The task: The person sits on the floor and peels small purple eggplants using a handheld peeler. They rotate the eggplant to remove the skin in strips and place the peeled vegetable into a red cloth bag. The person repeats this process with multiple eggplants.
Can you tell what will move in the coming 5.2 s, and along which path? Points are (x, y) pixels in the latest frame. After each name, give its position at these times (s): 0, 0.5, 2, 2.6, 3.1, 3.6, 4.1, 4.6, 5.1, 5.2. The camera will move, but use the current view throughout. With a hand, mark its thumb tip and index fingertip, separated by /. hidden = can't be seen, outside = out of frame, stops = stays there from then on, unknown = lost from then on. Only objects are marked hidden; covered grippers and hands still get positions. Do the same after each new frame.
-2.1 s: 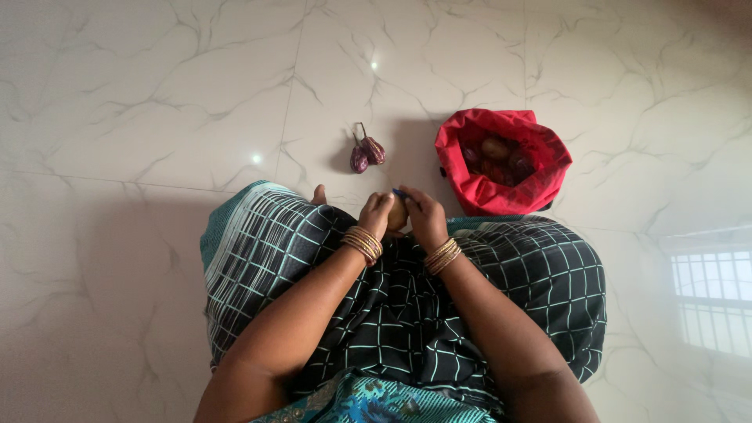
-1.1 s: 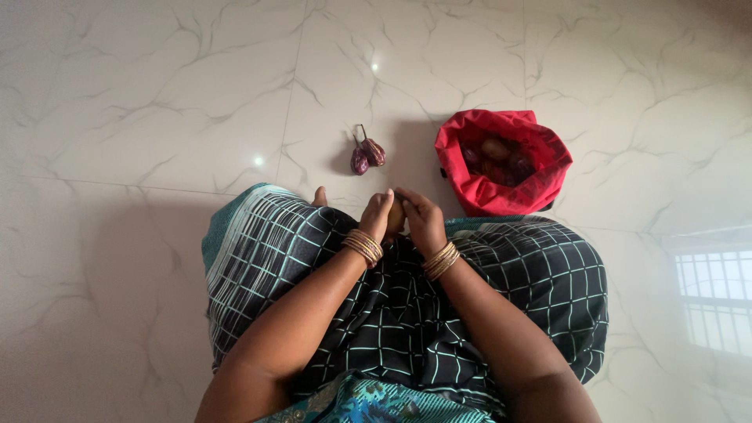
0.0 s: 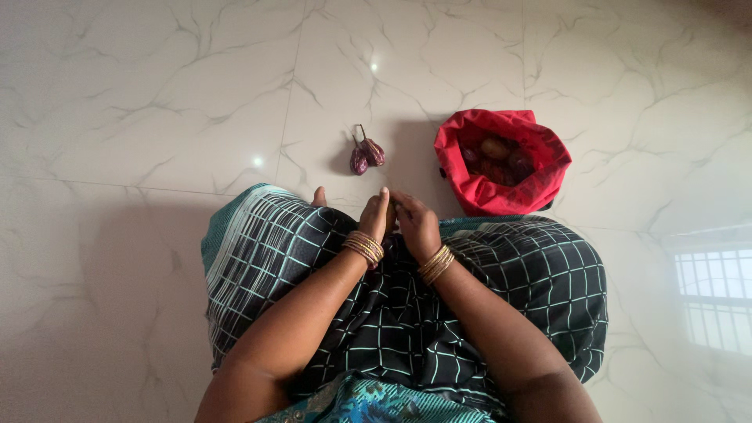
brown potato: (391, 215) (390, 214) (378, 205) (381, 206) (384, 207) (387, 209) (386, 211) (392, 215) (396, 209) (401, 203)
left hand: (382, 188)/(388, 203) (382, 186)/(388, 204) (368, 186)/(375, 189) (374, 188)/(377, 189) (377, 193)/(378, 194) (377, 196)/(378, 197) (378, 195)/(379, 195) (383, 198)/(384, 199) (389, 189)/(389, 200) (395, 187)/(392, 198)
right hand: (399, 208)/(393, 192) (396, 208)/(390, 192) (392, 209)/(387, 191) (393, 211)/(389, 192) (398, 207)/(394, 192) (398, 205)/(395, 190) (400, 204)/(394, 189) (400, 203)/(395, 190) (385, 218)/(393, 188) (390, 211)/(399, 184)

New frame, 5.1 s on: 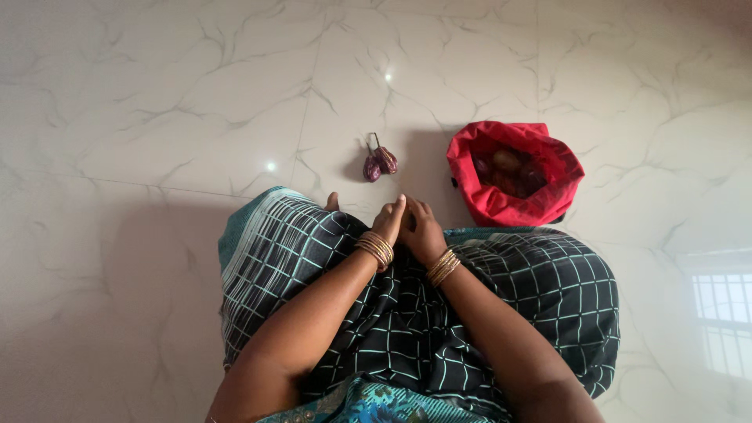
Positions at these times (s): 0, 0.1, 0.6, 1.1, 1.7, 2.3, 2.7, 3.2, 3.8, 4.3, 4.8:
brown potato: (408, 217) (413, 212) (425, 186) (419, 155) (409, 167) stops
small blue peeler: hidden hidden hidden hidden hidden (519, 168) hidden hidden hidden hidden (380, 196)
plump purple eggplant: hidden hidden hidden hidden hidden (516, 177) (516, 177) (512, 167) (420, 192) (369, 206) (366, 202)
small purple eggplant: (371, 169) (371, 169) (363, 164) (363, 152) (353, 153) (351, 161) stops
striped purple eggplant: (387, 161) (387, 161) (377, 157) (377, 144) (370, 145) (366, 155) stops
left hand: (403, 197)/(401, 208) (408, 196)/(404, 207) (392, 170)/(364, 153) (395, 156)/(377, 134) (390, 156)/(369, 129) (388, 160)/(388, 155) (384, 203)/(385, 200) (390, 214)/(387, 207) (393, 198)/(387, 192) (386, 188)/(392, 192) (381, 183)/(384, 188)
right hand: (398, 225)/(407, 196) (403, 219)/(412, 193) (414, 196)/(423, 164) (415, 162)/(412, 136) (433, 168)/(431, 146) (519, 178)/(513, 174) (531, 183)/(529, 175) (508, 176)/(523, 174) (432, 192)/(433, 183) (398, 212)/(392, 192) (389, 215)/(382, 199)

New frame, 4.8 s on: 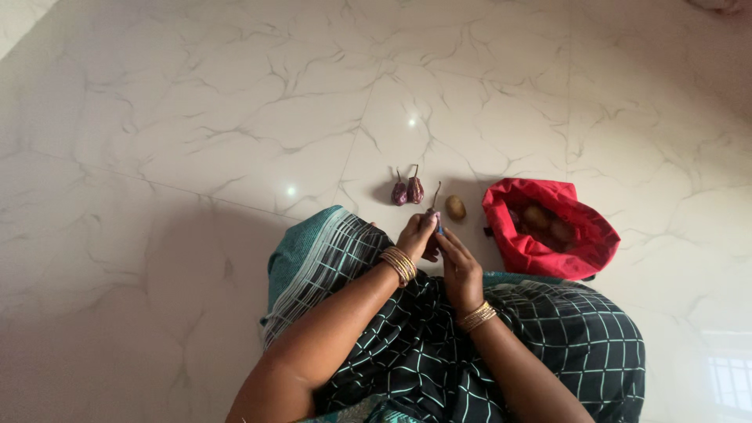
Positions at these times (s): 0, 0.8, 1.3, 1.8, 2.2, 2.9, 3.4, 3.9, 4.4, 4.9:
left hand: (435, 217)/(435, 223) (445, 232)/(438, 230) (434, 228)/(428, 226) (432, 225)/(429, 225) (432, 226)/(436, 229) (419, 219)/(423, 217) (416, 217)/(420, 216) (427, 223)/(421, 220) (431, 227)/(426, 226) (433, 231)/(429, 229)

